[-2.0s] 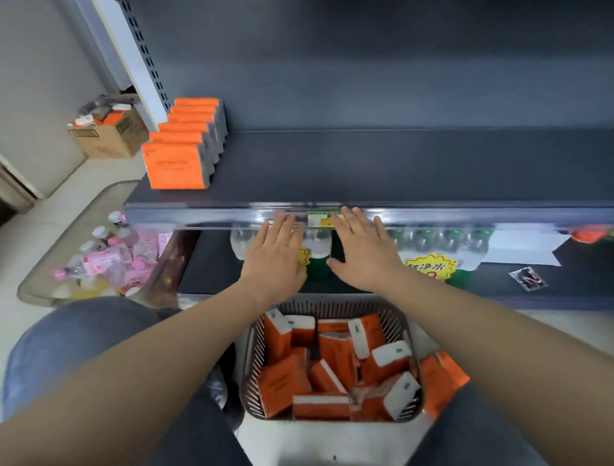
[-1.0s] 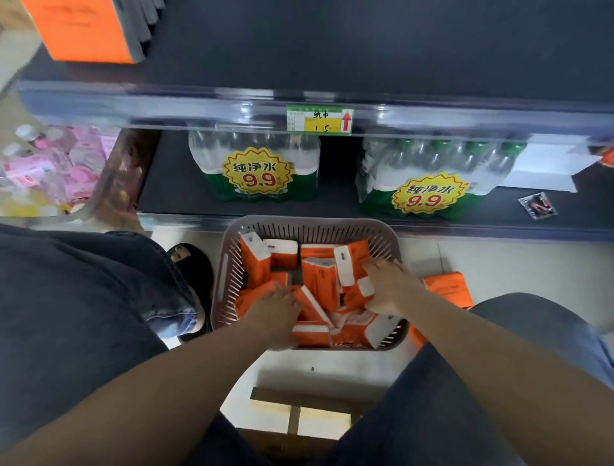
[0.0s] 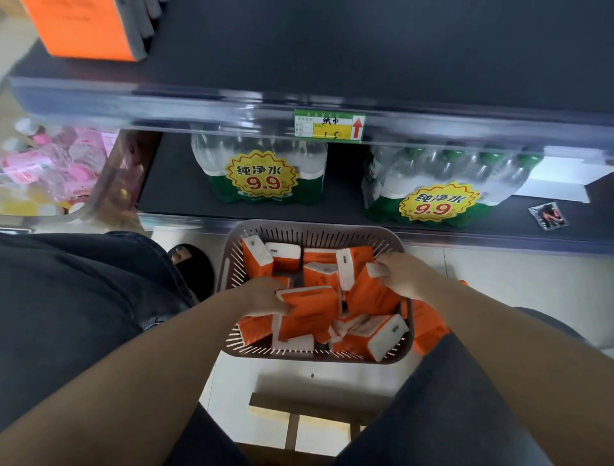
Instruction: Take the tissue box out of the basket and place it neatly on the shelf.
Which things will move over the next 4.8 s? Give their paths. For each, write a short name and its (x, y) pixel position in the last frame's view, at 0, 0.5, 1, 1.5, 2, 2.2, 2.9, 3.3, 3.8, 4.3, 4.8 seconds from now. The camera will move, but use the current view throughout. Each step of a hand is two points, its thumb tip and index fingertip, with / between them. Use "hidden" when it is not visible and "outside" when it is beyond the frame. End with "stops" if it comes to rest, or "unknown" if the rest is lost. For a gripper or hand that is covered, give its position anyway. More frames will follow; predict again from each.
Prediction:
orange tissue pack: (308, 311) (285, 275) (260, 218) (230, 123) (131, 24) outside outside outside outside outside outside
orange tissue pack: (372, 291) (371, 260) (354, 192) (320, 102) outside outside outside outside outside outside outside
left hand: (294, 314)/(291, 300) (269, 265)/(264, 258) (238, 206)/(239, 203) (221, 127)/(228, 133) (191, 35)/(224, 59) (194, 14)/(196, 39) outside outside outside outside outside
right hand: (379, 276)/(373, 268) (383, 242)/(387, 234) (388, 184)/(380, 190) (322, 147)/(312, 145) (196, 65)/(209, 65) (156, 32)/(185, 29) outside outside outside outside outside

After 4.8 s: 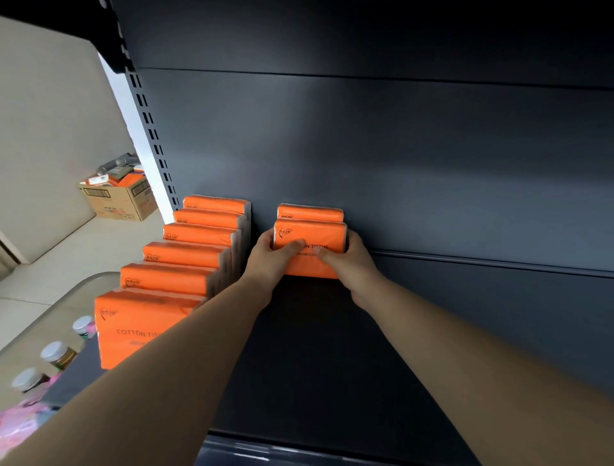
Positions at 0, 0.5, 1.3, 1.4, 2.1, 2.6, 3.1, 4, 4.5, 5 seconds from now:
left hand: (303, 239)/(290, 228) (304, 236)/(265, 219) (336, 287)/(318, 216) (347, 310)/(328, 231) outside outside outside outside outside outside
right hand: (312, 246)/(332, 228) (323, 240)/(352, 217) (366, 293)/(387, 221) (377, 317)/(395, 238) outside outside outside outside outside outside

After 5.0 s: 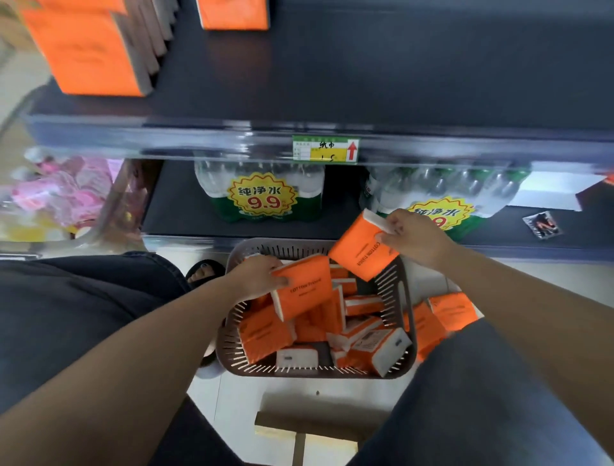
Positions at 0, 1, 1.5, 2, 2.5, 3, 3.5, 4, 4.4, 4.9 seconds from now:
orange tissue pack: (302, 286) (262, 198) (242, 179) (216, 126) (194, 46) (199, 23) outside outside stops
orange tissue pack: (366, 245) (342, 219) (316, 202) (282, 117) outside outside outside (224, 15) stops
left hand: (289, 280)/(284, 276) (254, 158)/(246, 169) (256, 119)/(257, 142) (251, 97)/(241, 89) outside/(210, 0) outside outside (207, 16)/outside outside outside
right hand: (377, 235)/(386, 230) (354, 176)/(356, 170) (290, 157)/(289, 126) (235, 66)/(245, 21) outside/(265, 0) outside outside (232, 11)/outside outside (233, 3)/outside

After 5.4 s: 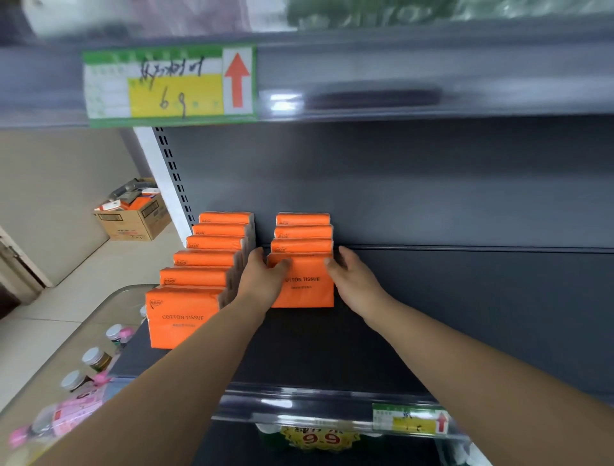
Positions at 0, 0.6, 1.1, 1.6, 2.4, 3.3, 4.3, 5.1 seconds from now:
left hand: (289, 253)/(268, 243) (329, 298)/(307, 252) (382, 436)/(361, 362) outside outside outside outside outside
right hand: (326, 254)/(330, 245) (356, 304)/(365, 259) (403, 446)/(400, 369) outside outside outside outside outside

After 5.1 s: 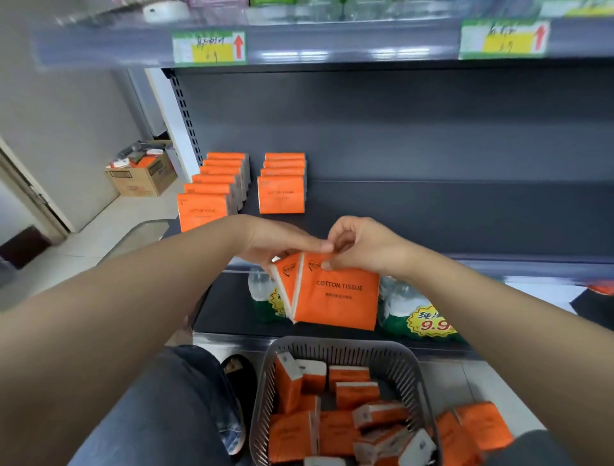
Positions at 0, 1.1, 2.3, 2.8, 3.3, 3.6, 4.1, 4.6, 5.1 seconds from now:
orange tissue pack: (287, 282) (282, 190) stops
orange tissue pack: (336, 291) (290, 222) (280, 216) stops
left hand: (335, 251)/(329, 264) (284, 196)/(267, 184) (280, 211)/(271, 196) (279, 190)/(261, 176) (298, 221)/(290, 185) (314, 252)/(305, 209) (325, 322)/(324, 278) (302, 378)/(318, 334) (290, 375)/(310, 349)
right hand: (319, 268)/(326, 247) (292, 217)/(294, 208) (276, 211)/(285, 199) (292, 197)/(307, 177) (312, 222)/(320, 185) (328, 253)/(334, 210) (351, 327)/(352, 275) (367, 381)/(362, 334) (367, 399)/(368, 366)

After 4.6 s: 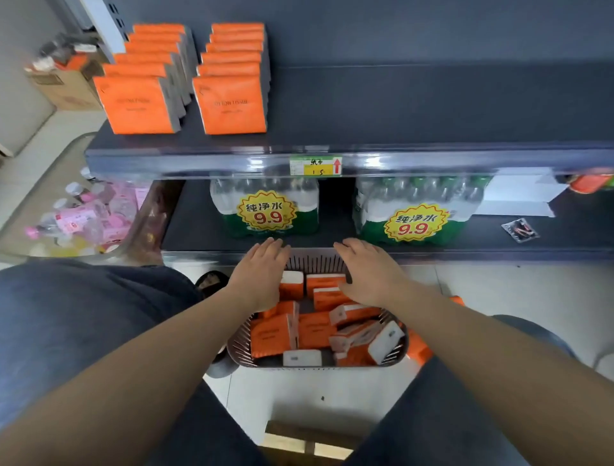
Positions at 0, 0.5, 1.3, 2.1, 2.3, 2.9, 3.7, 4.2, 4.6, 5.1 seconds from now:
orange tissue pack: (268, 292) (268, 292) (268, 310) (274, 296) (276, 287) (275, 262) (271, 231) (262, 230) (260, 217) (264, 194)
orange tissue pack: (329, 298) (329, 298) (330, 300) (336, 288) (338, 278) (347, 248) (347, 224) (325, 225) (314, 219) (322, 194)
left hand: (272, 283)/(288, 241) (263, 284)/(283, 258) (271, 283)/(281, 274) (266, 273)/(277, 263) (265, 273)/(272, 258) (269, 252)/(256, 254) (266, 205)/(263, 207) (309, 181)/(297, 189) (322, 170)/(316, 178) (338, 132)/(327, 142)
right hand: (338, 282)/(335, 238) (340, 300)/(342, 271) (342, 298)/(343, 276) (352, 280)/(345, 277) (354, 269)/(349, 270) (370, 247)/(368, 242) (377, 216)/(369, 207) (345, 193)/(332, 184) (322, 177)/(321, 148) (333, 146)/(322, 155)

